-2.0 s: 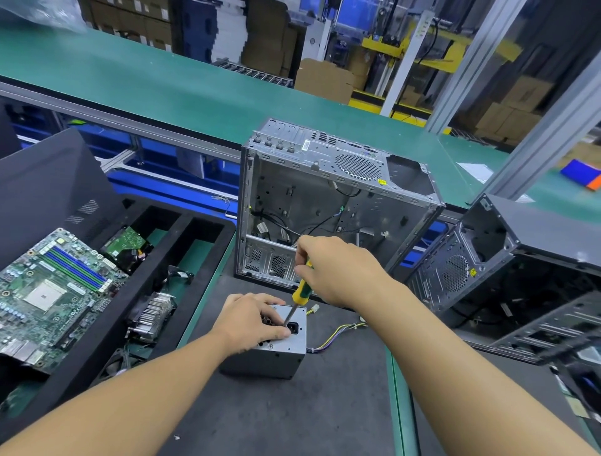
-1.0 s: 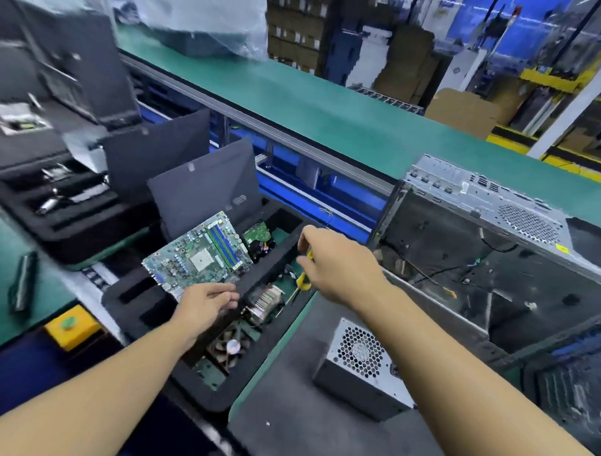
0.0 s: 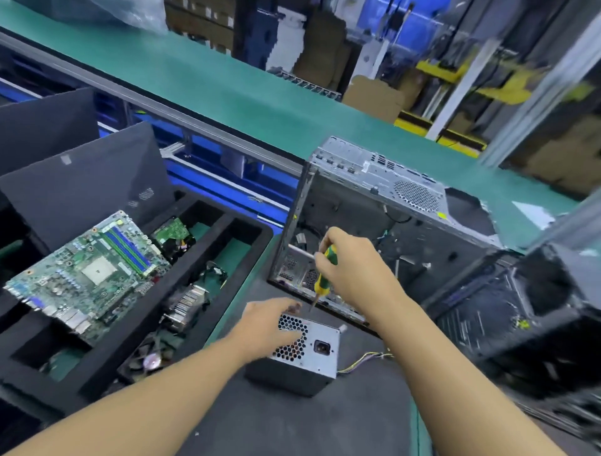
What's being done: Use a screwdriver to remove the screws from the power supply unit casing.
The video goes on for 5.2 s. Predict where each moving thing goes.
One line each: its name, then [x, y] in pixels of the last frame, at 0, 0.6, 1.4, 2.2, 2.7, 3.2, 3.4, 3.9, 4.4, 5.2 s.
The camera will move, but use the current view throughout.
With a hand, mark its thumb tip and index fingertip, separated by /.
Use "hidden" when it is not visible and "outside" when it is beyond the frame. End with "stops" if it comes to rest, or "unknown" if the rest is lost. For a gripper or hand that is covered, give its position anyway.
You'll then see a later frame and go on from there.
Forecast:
yellow and green screwdriver: [322, 285] [330, 296] [321, 300] [326, 304] [326, 302] [325, 298] [319, 295] [323, 295] [322, 297] [319, 299]
left hand: [302, 329]/[299, 300] [311, 320]/[310, 319] [312, 324]/[296, 319] [309, 323]/[294, 322] [310, 321]/[295, 324] [310, 323]/[297, 323] [311, 324]/[294, 324] [311, 325]/[296, 321] [311, 326]/[296, 320] [311, 324]/[307, 318]
right hand: [316, 250]/[324, 253] [330, 266]/[337, 271] [325, 288]/[319, 285] [325, 285]/[326, 266] [322, 268]/[335, 269] [325, 268]/[331, 262] [320, 270]/[333, 264] [324, 254]/[342, 263] [330, 263]/[341, 265] [322, 264]/[327, 266]

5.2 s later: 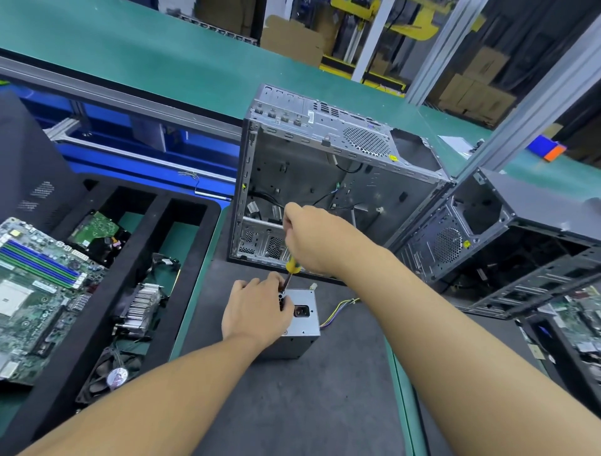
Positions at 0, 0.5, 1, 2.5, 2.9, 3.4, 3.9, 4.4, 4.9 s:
yellow and green screwdriver: [293, 267] [292, 270] [292, 268] [294, 268] [292, 267] [289, 268] [292, 270] [293, 267] [306, 261]
right hand: [289, 231]/[293, 231] [286, 244]/[292, 232] [285, 227]/[300, 225] [285, 224]/[298, 222] [290, 223]/[298, 222] [288, 240]/[287, 233] [287, 231]/[298, 228] [291, 228]/[291, 226] [309, 229]/[308, 227]

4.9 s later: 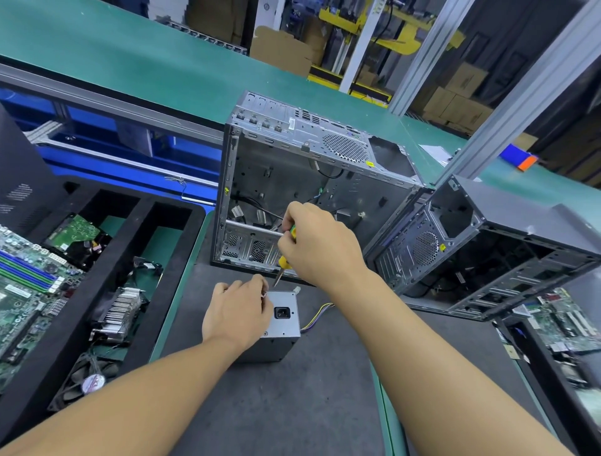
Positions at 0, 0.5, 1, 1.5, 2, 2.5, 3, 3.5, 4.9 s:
yellow and green screwdriver: [285, 261] [294, 280] [294, 280] [271, 280] [276, 286] [278, 307] [283, 309] [287, 323] [279, 316]
left hand: [264, 291]/[263, 290] [253, 278]/[254, 287] [182, 280]/[191, 283] [69, 316]/[82, 306] [156, 302]/[159, 282] [260, 334]/[264, 324] [267, 329]/[268, 322] [246, 295]/[259, 281] [240, 304]/[256, 295]
right hand: [287, 231]/[286, 229] [300, 249]/[299, 247] [296, 246]/[301, 250] [259, 246]/[262, 252] [265, 250]/[269, 252] [278, 270]/[279, 277] [277, 273]/[286, 276] [271, 279]/[307, 287] [273, 275]/[293, 276]

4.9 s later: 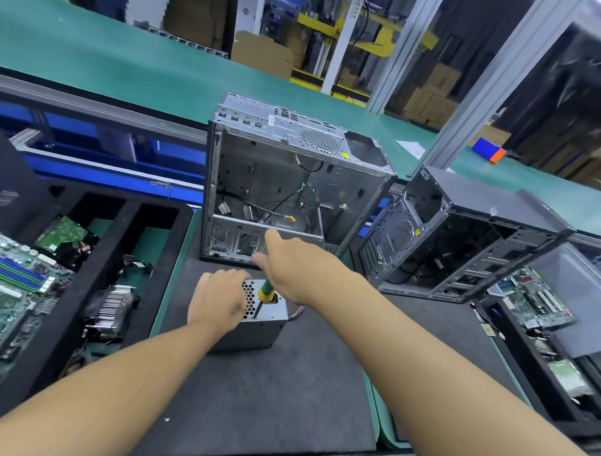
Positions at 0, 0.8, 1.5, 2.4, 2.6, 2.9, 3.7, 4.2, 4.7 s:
right hand: [259, 256]/[277, 257] [253, 259]/[270, 260] [254, 257]/[268, 254] [261, 253]/[265, 251] [258, 268]/[262, 258] [267, 264]/[259, 253] [259, 259]/[255, 254] [253, 262]/[256, 256] [260, 243]/[267, 247]

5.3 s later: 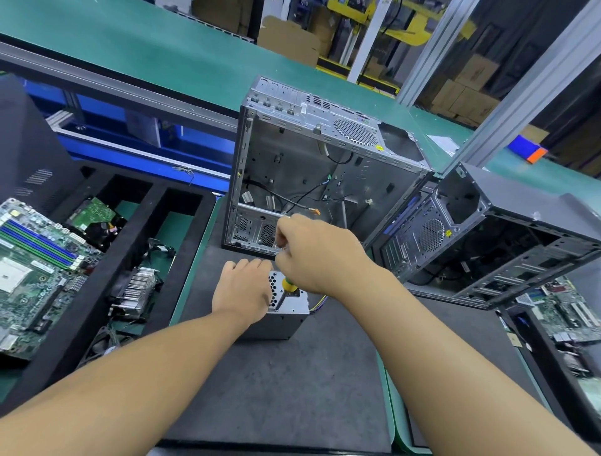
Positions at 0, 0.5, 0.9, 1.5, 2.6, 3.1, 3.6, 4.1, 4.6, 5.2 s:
yellow and green screwdriver: [288, 286] [286, 284] [286, 287] [289, 286] [300, 294] [300, 296] [296, 292] [299, 292] [299, 288] [303, 288]
left hand: [255, 288]/[264, 279] [258, 285]/[266, 277] [257, 285]/[266, 278] [254, 285]/[264, 277] [272, 316]/[278, 314] [276, 315]/[282, 311] [270, 315]/[278, 313] stops
right hand: [287, 246]/[281, 242] [280, 253]/[283, 244] [277, 254]/[284, 246] [288, 238]/[290, 234] [298, 254]/[309, 255] [301, 249]/[310, 251] [302, 243]/[302, 241] [305, 244]/[296, 237] [306, 251]/[296, 241] [298, 250]/[294, 249]

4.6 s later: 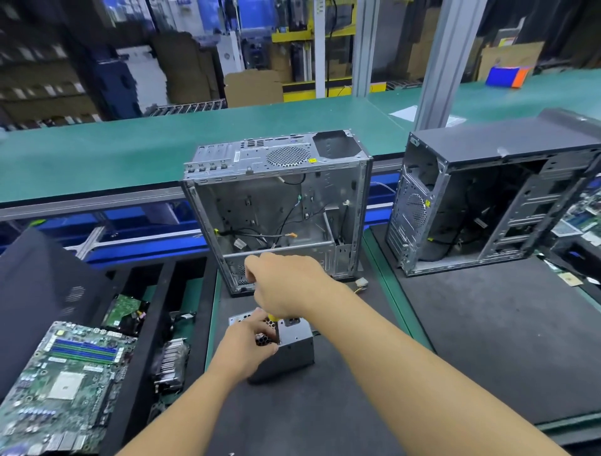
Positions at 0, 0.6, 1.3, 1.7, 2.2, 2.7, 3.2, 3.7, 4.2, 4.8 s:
yellow and green screwdriver: [272, 318] [272, 318] [273, 317] [274, 319] [272, 320] [272, 318] [253, 300] [161, 325] [84, 338] [151, 305]
left hand: [274, 344]/[276, 344] [275, 344]/[276, 344] [274, 344]/[278, 344] [275, 345]/[277, 345] [276, 344]/[277, 344] [279, 341]/[271, 347] [256, 331]/[250, 335] [174, 355]/[178, 353] [81, 381]/[101, 397] [164, 363]/[167, 358]
right hand: [266, 283]/[256, 277] [255, 286]/[254, 285] [265, 282]/[260, 276] [257, 272]/[262, 274] [264, 288]/[254, 287] [263, 288]/[255, 275] [250, 270]/[242, 261] [155, 299]/[149, 301] [66, 316]/[65, 319] [137, 275]/[138, 273]

